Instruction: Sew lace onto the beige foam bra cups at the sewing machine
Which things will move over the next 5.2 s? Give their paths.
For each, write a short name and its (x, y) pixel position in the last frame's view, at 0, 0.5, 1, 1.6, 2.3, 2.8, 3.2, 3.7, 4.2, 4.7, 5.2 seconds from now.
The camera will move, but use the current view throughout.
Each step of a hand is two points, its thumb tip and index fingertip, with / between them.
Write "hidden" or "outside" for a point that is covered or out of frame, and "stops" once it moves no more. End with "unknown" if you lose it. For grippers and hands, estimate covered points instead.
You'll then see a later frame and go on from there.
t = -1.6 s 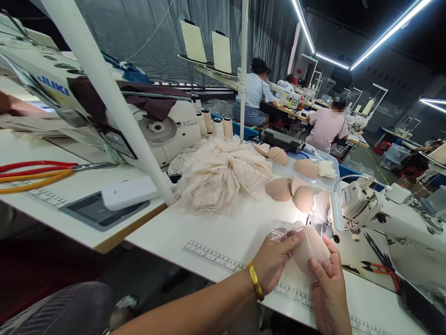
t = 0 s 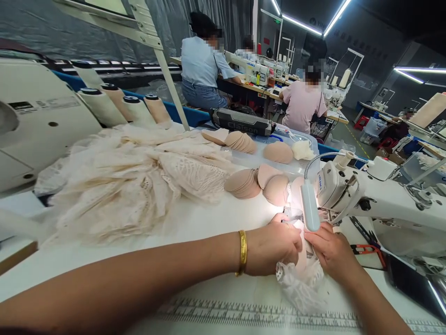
beige foam bra cup with lace: (302, 267) (305, 260) (302, 252) (301, 246) (300, 238) (302, 238) (301, 238) (295, 238) (290, 225) (302, 232) (302, 232)
left hand: (280, 263)/(284, 275) (284, 261)/(288, 269) (287, 252)/(286, 257) (276, 242)/(281, 248) (286, 230)/(283, 233) (283, 238)/(285, 240) (286, 240)/(288, 240) (297, 229)/(287, 225) (263, 206)/(285, 206) (279, 249)/(282, 251) (279, 237)/(291, 241)
right hand: (315, 240)/(301, 241) (319, 237)/(304, 235) (321, 237)/(306, 237) (319, 241)/(309, 248) (324, 229)/(315, 225) (326, 232)/(317, 226) (325, 231)/(316, 227) (307, 250)/(301, 238) (304, 255)/(299, 246) (323, 240)/(306, 237) (326, 236)/(308, 222)

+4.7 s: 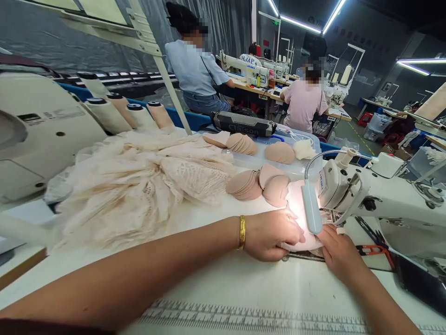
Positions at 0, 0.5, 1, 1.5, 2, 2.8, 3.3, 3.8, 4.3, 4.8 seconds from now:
beige foam bra cup with lace: (305, 233) (306, 233) (304, 234) (304, 232) (305, 235) (305, 235) (307, 234) (305, 230) (303, 224) (301, 213)
left hand: (282, 250)/(286, 253) (282, 238)/(295, 242) (285, 230)/(294, 239) (286, 228)/(295, 236) (288, 229)/(290, 234) (288, 230)/(291, 236) (287, 230)/(293, 236) (294, 237)/(290, 237) (295, 237)/(291, 240) (300, 224)/(297, 222)
right hand: (327, 241)/(310, 238) (331, 236)/(312, 223) (328, 235)/(310, 225) (327, 236)/(310, 224) (330, 233)/(319, 226) (331, 230)/(323, 228) (330, 230)/(323, 228) (325, 240)/(314, 237) (321, 242)/(308, 242) (321, 235)/(311, 228)

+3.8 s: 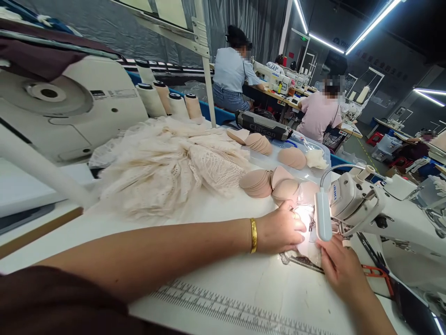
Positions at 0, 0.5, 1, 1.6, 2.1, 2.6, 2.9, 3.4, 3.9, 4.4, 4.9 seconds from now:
beige foam bra cup with lace: (308, 237) (307, 231) (306, 220) (299, 225) (298, 247) (286, 268) (286, 265) (283, 285) (285, 292) (279, 289) (285, 289)
orange-handled thread snips: (373, 272) (373, 272) (373, 272) (373, 272) (373, 272) (373, 272) (373, 272) (373, 272) (369, 276) (365, 279) (328, 289)
left hand: (296, 242)/(292, 242) (297, 243)/(293, 245) (303, 230)/(300, 229) (283, 229)/(285, 234) (295, 239)/(289, 236) (302, 236)/(294, 229) (298, 232)/(293, 231) (287, 272)/(290, 268) (303, 262)/(293, 265) (300, 262)/(295, 264) (300, 262)/(297, 264)
right hand: (327, 251)/(316, 246) (322, 253)/(309, 250) (323, 246)/(313, 237) (320, 247)/(311, 242) (312, 253)/(307, 252) (310, 248)/(307, 247) (311, 247)/(308, 241) (305, 261)/(305, 242) (361, 272)/(352, 258) (365, 280)/(354, 266) (317, 284)/(314, 270)

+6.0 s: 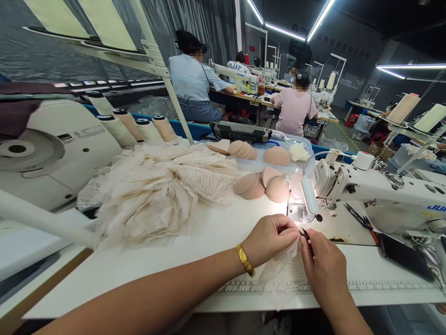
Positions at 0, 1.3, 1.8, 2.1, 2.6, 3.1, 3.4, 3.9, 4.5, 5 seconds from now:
beige foam bra cup with lace: (286, 261) (287, 259) (290, 264) (288, 268) (285, 268) (287, 266) (287, 268) (288, 262) (287, 250) (288, 249)
orange-handled thread snips: (307, 237) (331, 239) (323, 235) (317, 238) (313, 244) (324, 238) (315, 241) (323, 245) (323, 243) (324, 236)
left hand: (295, 235)/(296, 240) (297, 234)/(296, 239) (302, 244)/(298, 245) (300, 249)/(300, 253) (302, 246)/(299, 248) (300, 241)/(298, 244) (299, 244)/(297, 251) (302, 236)/(298, 238) (298, 227)/(290, 228) (297, 224)/(289, 225)
right hand: (306, 239)/(305, 234) (318, 237)/(316, 232) (310, 238)/(317, 245) (318, 233)/(318, 239) (309, 240)/(308, 240) (312, 238)/(311, 228) (313, 234)/(312, 241) (309, 242)/(315, 228) (309, 235)/(308, 242) (313, 230)/(313, 240)

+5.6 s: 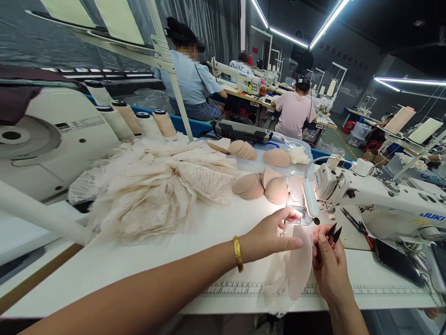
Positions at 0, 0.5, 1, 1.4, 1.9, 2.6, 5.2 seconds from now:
beige foam bra cup with lace: (294, 264) (280, 267) (278, 270) (275, 274) (281, 250) (285, 250) (256, 289)
orange-handled thread snips: (330, 242) (332, 256) (320, 260) (318, 261) (321, 252) (322, 238) (355, 237)
left hand: (304, 246)/(300, 223) (303, 242)/(303, 239) (306, 238)/(288, 249) (299, 243)/(290, 254) (296, 216)/(292, 226) (297, 226)/(286, 238) (268, 262)/(259, 257)
right hand: (320, 232)/(315, 242) (323, 249)/(322, 259) (312, 251)/(308, 261) (307, 254)/(306, 267) (305, 255)/(303, 264) (307, 233)/(309, 237) unknown

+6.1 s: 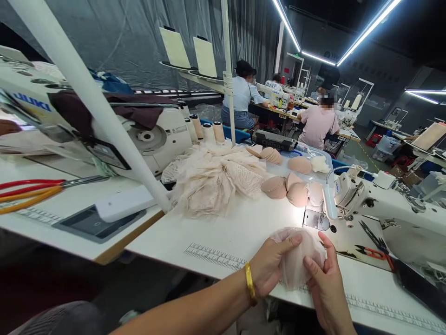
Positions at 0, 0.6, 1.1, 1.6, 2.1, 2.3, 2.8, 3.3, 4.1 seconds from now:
beige foam bra cup with lace: (300, 259) (309, 265) (321, 254) (322, 254) (322, 251) (322, 251) (322, 249) (321, 248) (318, 239)
left hand: (305, 235)/(305, 235) (296, 255)/(299, 267) (301, 249)/(308, 256) (302, 247)/(310, 254) (300, 247)/(310, 254) (300, 246)/(310, 254) (304, 246)/(310, 250) (303, 246)/(309, 252) (305, 235)/(303, 237)
right hand: (307, 256)/(320, 233) (322, 237)/(316, 241) (330, 236)/(319, 238) (342, 227)/(343, 233) (342, 232)/(343, 234) (335, 234)/(327, 233) (332, 237)/(320, 232) (331, 237)/(320, 234) (332, 236)/(323, 236)

